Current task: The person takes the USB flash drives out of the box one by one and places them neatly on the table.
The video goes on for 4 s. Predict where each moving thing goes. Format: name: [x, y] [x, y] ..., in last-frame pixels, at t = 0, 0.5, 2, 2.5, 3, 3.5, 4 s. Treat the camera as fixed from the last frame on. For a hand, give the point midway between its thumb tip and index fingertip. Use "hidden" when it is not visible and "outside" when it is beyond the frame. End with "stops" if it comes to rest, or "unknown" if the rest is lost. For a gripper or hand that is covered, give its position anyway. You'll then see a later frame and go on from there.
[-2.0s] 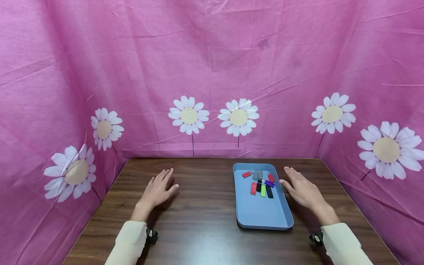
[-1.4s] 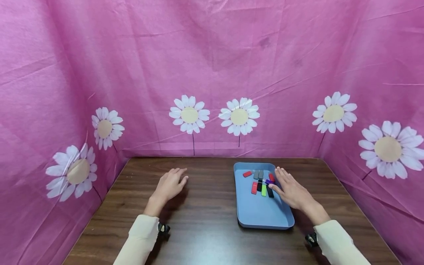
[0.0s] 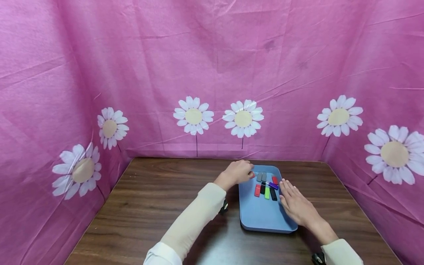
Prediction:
left hand: [257, 174] [260, 176] [262, 183] [262, 184] [262, 184] [264, 178] [258, 172]

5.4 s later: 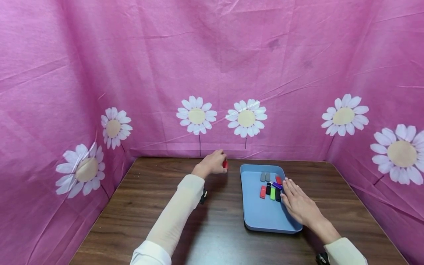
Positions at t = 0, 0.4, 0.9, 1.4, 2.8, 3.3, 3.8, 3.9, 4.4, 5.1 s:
red USB flash drive: [225, 164] [222, 165] [221, 168] [220, 173] [221, 176] stops
left hand: [231, 165] [228, 166] [226, 170] [224, 176] [225, 178] [225, 177] [225, 172] [226, 170] [235, 166] [256, 162]

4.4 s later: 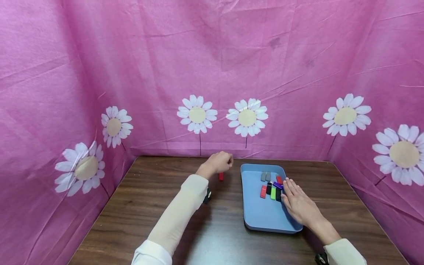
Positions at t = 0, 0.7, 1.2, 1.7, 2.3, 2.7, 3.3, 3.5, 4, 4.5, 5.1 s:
left hand: [235, 165] [256, 162] [267, 165] [276, 170] [280, 176] [278, 184] [277, 186] stops

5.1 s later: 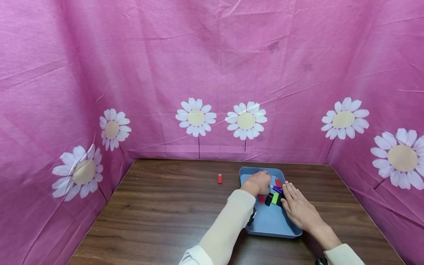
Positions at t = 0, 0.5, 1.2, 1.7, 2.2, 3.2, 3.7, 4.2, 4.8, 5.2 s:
gray USB flash drive: hidden hidden [263, 176] [255, 168] [244, 162] [231, 160] [219, 162] [211, 167] [210, 173] [212, 177]
left hand: [274, 189] [274, 183] [270, 177] [261, 170] [252, 164] [237, 161] [225, 162] [216, 167] [215, 173] [217, 176]

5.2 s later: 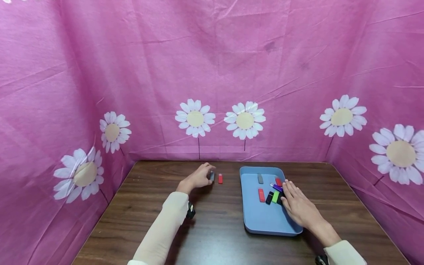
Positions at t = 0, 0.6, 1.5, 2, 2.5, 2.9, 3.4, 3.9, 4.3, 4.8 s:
left hand: [217, 176] [218, 179] [218, 180] [218, 178] [230, 168] [243, 168] [257, 170] [266, 178] [266, 182] [268, 183]

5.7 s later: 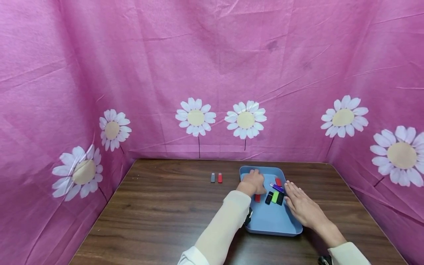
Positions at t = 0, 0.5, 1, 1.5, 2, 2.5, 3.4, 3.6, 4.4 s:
gray USB flash drive: hidden hidden hidden hidden [263, 178] [259, 172] [239, 165] [236, 164] [226, 162]
left hand: [268, 188] [268, 188] [269, 190] [272, 189] [271, 184] [265, 176] [246, 167] [244, 166] [231, 163]

